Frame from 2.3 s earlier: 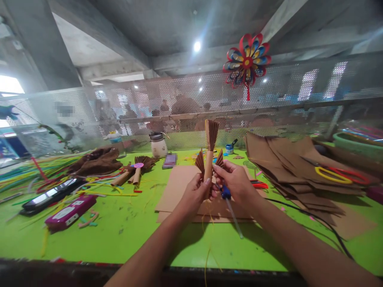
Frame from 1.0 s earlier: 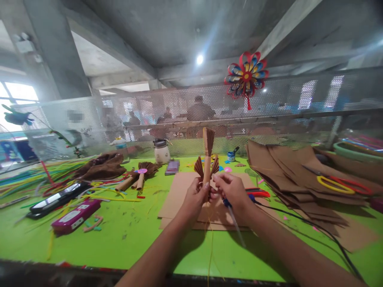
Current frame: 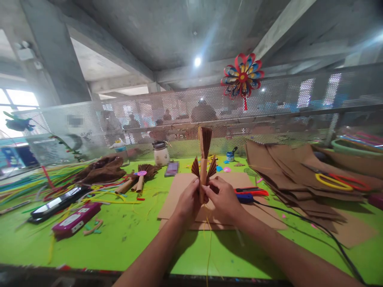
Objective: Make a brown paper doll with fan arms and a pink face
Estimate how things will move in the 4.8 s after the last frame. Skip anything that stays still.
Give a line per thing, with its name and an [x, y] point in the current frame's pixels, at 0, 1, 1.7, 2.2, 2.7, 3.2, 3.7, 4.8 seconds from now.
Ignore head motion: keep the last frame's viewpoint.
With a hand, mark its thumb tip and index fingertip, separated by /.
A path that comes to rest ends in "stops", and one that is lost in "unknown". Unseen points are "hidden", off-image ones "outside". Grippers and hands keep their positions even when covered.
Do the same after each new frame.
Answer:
brown paper doll with fan arms: [203, 167] [203, 167] [202, 165] [202, 165] [205, 167] [195, 169] [187, 170] hidden
left hand: [200, 180]/[206, 183] [200, 180]/[206, 183] [200, 180]/[203, 181] [201, 180]/[203, 180] [203, 182]/[204, 185] [194, 180]/[199, 182] [189, 180]/[192, 181] unknown
right hand: [204, 186]/[204, 191] [204, 186]/[204, 190] [203, 187]/[202, 187] [207, 185]/[204, 180] [206, 188]/[203, 185] [210, 182]/[208, 184] [207, 192]/[206, 198] [201, 207]/[200, 214]

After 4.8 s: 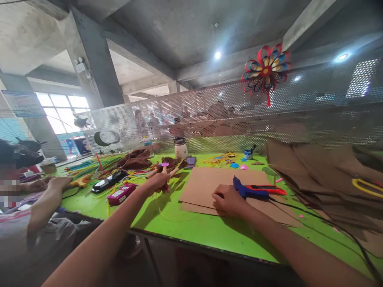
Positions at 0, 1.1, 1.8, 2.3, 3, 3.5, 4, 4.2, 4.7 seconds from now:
bunch of dark brown paper sheets: [314, 171] [314, 171] [314, 171] [314, 171] [314, 171] [300, 157] [297, 153] [296, 153] [283, 155]
right hand: [215, 195]/[214, 200] [214, 191]/[213, 195] [221, 165]/[220, 170] [304, 178]/[301, 178] [311, 191]/[291, 176] [304, 179]/[295, 172] [312, 164]/[316, 169] [314, 162]/[319, 167] [290, 172]/[290, 169]

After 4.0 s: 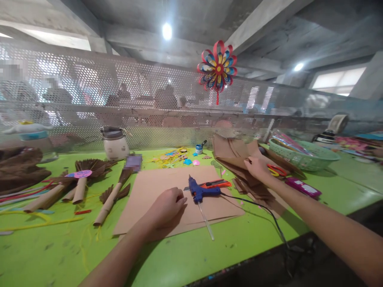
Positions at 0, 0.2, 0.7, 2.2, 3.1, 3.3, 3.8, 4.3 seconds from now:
pink paper face: [196, 163] [196, 163] [196, 163] [191, 167] [181, 179] [183, 179] [183, 183] [183, 183]
left hand: [184, 199]/[183, 206] [184, 199]/[183, 205] [185, 199]/[183, 205] [178, 185]/[178, 177] [181, 184]/[183, 187] stops
right hand: [246, 161]/[247, 164] [247, 159]/[249, 163] [234, 169]/[233, 166] [190, 165]/[186, 160] [187, 176]/[187, 179] [187, 178]/[187, 182] [187, 182]/[189, 187] [187, 183]/[189, 188]

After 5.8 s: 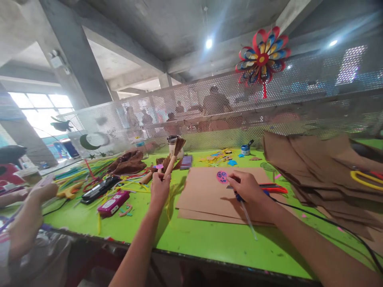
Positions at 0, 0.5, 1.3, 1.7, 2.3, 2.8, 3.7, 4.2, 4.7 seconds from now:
brown paper doll with fan arms: [171, 163] [184, 156] [205, 163] [203, 164] [198, 162] [196, 164] [209, 166] stops
pink paper face: [222, 177] [221, 176] [217, 179] [216, 180] [208, 175] [207, 175] [221, 182] stops
blue hot glue gun: [239, 196] [239, 196] [239, 196] [239, 196] [239, 196] [239, 189] [237, 170] stops
left hand: [170, 175]/[166, 176] [190, 170]/[188, 168] [214, 178]/[213, 179] [214, 183]/[210, 182] [207, 179]/[203, 178] [206, 178]/[201, 179] [219, 184]/[216, 187] stops
right hand: [228, 178]/[228, 184] [225, 177]/[228, 183] [221, 179]/[224, 186] [220, 180]/[223, 187] [242, 179]/[241, 182] [252, 193]/[246, 191] [242, 174]/[238, 185] [244, 175]/[242, 187] [244, 175]/[242, 187]

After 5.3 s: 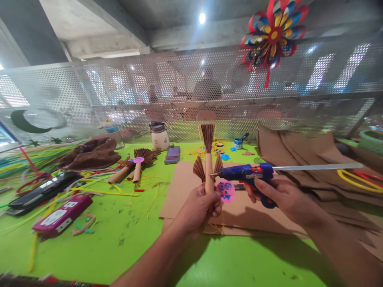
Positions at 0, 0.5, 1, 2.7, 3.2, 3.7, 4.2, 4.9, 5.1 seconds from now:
brown paper doll with fan arms: [209, 166] [209, 166] [209, 166] [184, 159] [190, 161] [204, 163] [207, 165] [222, 169] [221, 169]
pink paper face: [225, 191] [226, 192] [225, 192] [203, 172] [207, 177] [220, 185] [231, 179] [222, 179] [222, 179]
blue hot glue gun: [249, 175] [247, 175] [247, 176] [234, 190] [239, 192] [245, 201] stops
left hand: [224, 195]/[218, 196] [224, 195]/[217, 196] [224, 196]/[218, 195] [203, 178]/[196, 180] [206, 182]/[202, 182] [219, 189]/[212, 191] [221, 191]/[217, 191] [233, 202]/[227, 202] [234, 200]/[228, 201]
right hand: [255, 182]/[252, 197] [253, 182]/[250, 197] [252, 184]/[252, 200] [244, 197]/[237, 195] [255, 196]/[243, 190] [231, 183]/[228, 189] [239, 180]/[239, 186] [229, 179]/[232, 187] [229, 180]/[232, 187]

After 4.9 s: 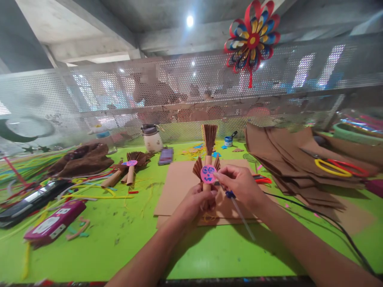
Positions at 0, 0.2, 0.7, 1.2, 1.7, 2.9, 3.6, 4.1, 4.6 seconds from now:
brown paper doll with fan arms: [208, 166] [208, 166] [208, 165] [208, 165] [208, 165] [207, 164] [202, 162] [188, 155] [185, 153]
pink paper face: [208, 175] [208, 175] [209, 176] [209, 176] [209, 176] [208, 175] [204, 171] [193, 161] [190, 159]
left hand: [219, 194]/[214, 195] [219, 192]/[214, 194] [209, 182]/[215, 193] [205, 176]/[215, 192] [205, 177]/[215, 193] [205, 178]/[214, 192] [198, 182]/[210, 182] [192, 173]/[197, 173] [189, 173]/[194, 171]
right hand: [214, 174]/[218, 181] [214, 175]/[218, 181] [214, 174]/[218, 181] [215, 175]/[217, 181] [214, 174]/[216, 180] [215, 175]/[218, 183] [216, 179]/[222, 191] [240, 172]/[238, 172] [238, 190]/[232, 190]

